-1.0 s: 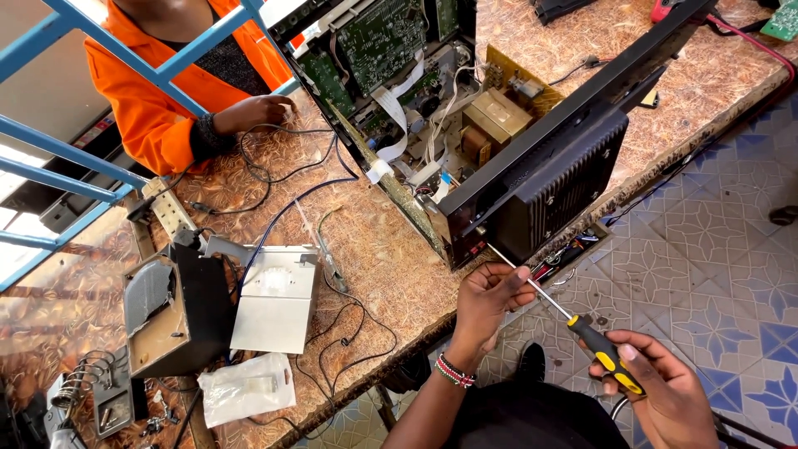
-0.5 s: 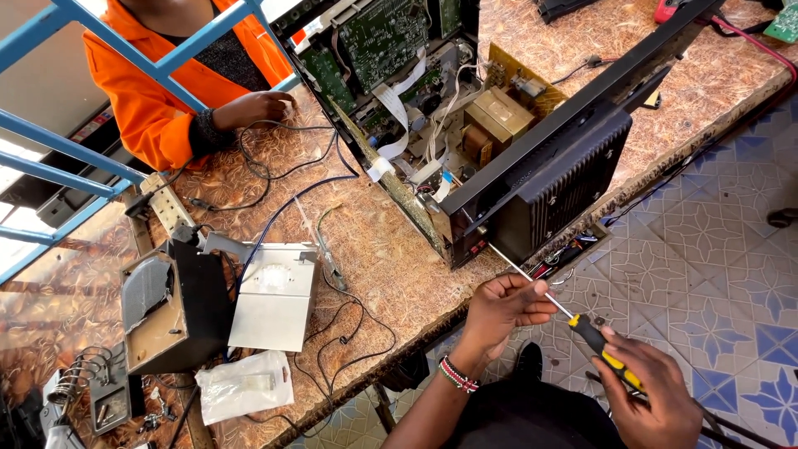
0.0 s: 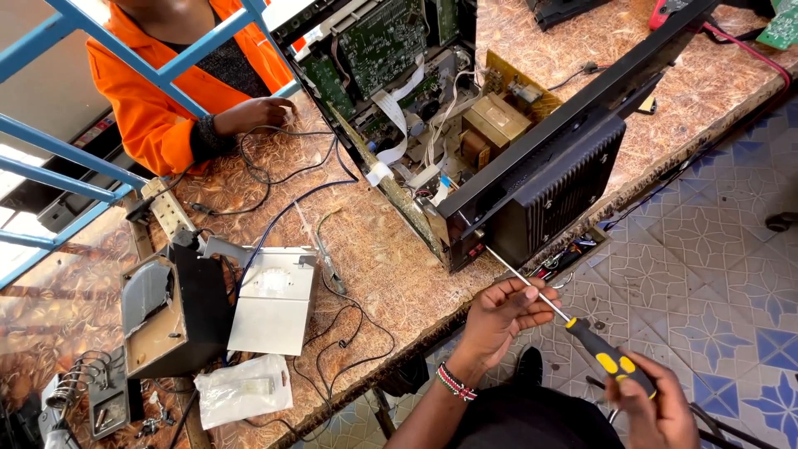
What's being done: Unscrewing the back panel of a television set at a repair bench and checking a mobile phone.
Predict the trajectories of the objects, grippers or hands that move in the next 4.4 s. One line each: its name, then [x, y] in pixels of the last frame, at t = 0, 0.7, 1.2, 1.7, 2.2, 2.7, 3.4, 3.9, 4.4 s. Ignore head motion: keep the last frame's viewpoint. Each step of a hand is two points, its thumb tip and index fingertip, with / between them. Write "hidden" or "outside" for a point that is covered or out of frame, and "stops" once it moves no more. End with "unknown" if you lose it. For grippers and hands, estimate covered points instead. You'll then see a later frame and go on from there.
black and yellow screwdriver: [572, 324] [571, 325] [569, 327] [570, 328] [574, 325] [577, 339] [555, 342] [548, 349] [537, 345]
left hand: [536, 291]/[543, 290] [546, 293]/[559, 288] [534, 291]/[547, 286] [501, 274]/[511, 277] [487, 254]/[483, 257] [481, 271]/[478, 273] [488, 287]/[497, 285] [519, 316]/[524, 319] [513, 312]/[534, 309]
right hand: [625, 378]/[624, 358] [613, 381]/[618, 353] [626, 381]/[609, 357] [620, 388]/[618, 352] [619, 378]/[623, 347] [632, 383]/[631, 358] [600, 391]/[599, 381] [601, 407]/[605, 377] unknown

